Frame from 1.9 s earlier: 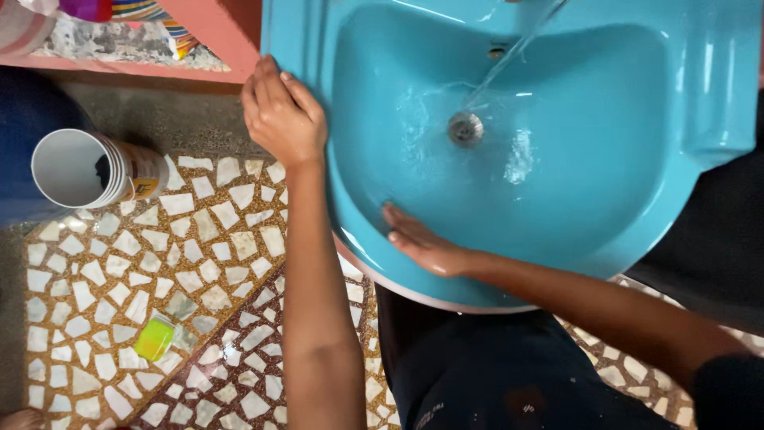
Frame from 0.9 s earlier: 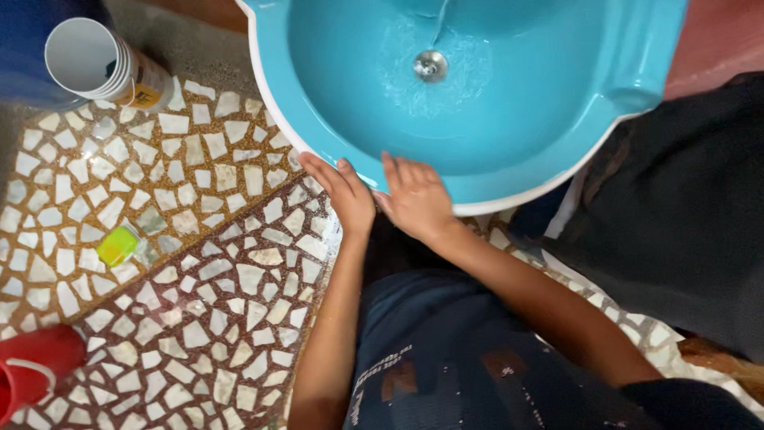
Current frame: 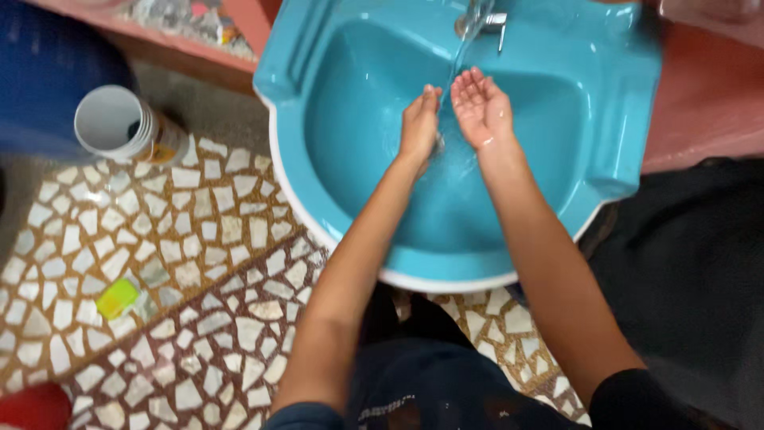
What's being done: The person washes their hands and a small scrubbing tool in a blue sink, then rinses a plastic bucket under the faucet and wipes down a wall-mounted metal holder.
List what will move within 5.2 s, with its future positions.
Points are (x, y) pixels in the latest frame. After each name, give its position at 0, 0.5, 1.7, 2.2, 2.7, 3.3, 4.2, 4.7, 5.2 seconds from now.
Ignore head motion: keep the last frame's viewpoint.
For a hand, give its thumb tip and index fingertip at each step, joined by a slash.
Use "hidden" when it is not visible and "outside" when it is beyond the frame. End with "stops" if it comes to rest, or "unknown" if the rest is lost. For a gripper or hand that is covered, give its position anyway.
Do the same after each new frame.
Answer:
left hand: (426, 93)/(441, 93) (423, 57)/(457, 47) (391, 212)/(414, 204) (249, 326)/(273, 315) (185, 348)/(213, 332) (248, 262)/(276, 254) (260, 257)/(285, 255) (385, 232)/(372, 183) (375, 260)/(387, 210)
right hand: (484, 78)/(470, 74) (482, 61)/(478, 57) (530, 221)/(533, 194) (321, 201)/(336, 161) (389, 39)/(382, 49) (451, 3)/(440, 21) (310, 177)/(292, 157) (472, 263)/(480, 216) (572, 232)/(560, 190)

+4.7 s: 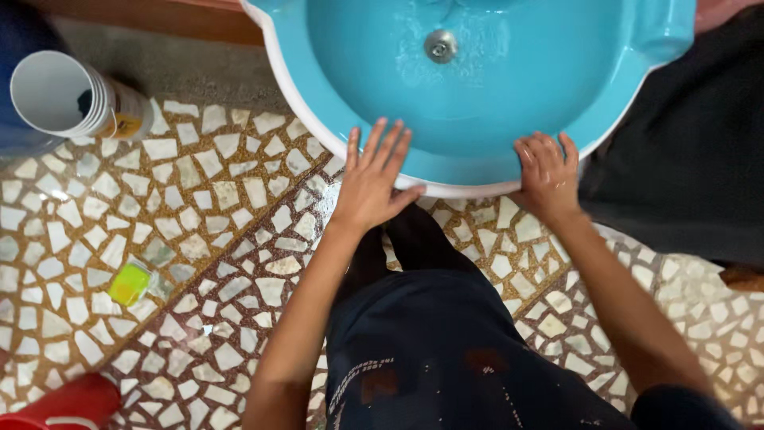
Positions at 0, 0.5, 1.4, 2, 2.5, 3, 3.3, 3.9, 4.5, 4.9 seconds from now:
left hand: (421, 175)/(399, 121) (410, 208)/(417, 150) (422, 213)/(426, 147) (421, 212)/(427, 149) (422, 208)/(430, 139) (366, 203)/(344, 151) (311, 277)/(261, 259) (319, 211)/(293, 181) (406, 148)/(398, 149) (402, 149)/(396, 149)
right hand: (509, 192)/(517, 139) (614, 139)/(600, 94) unknown

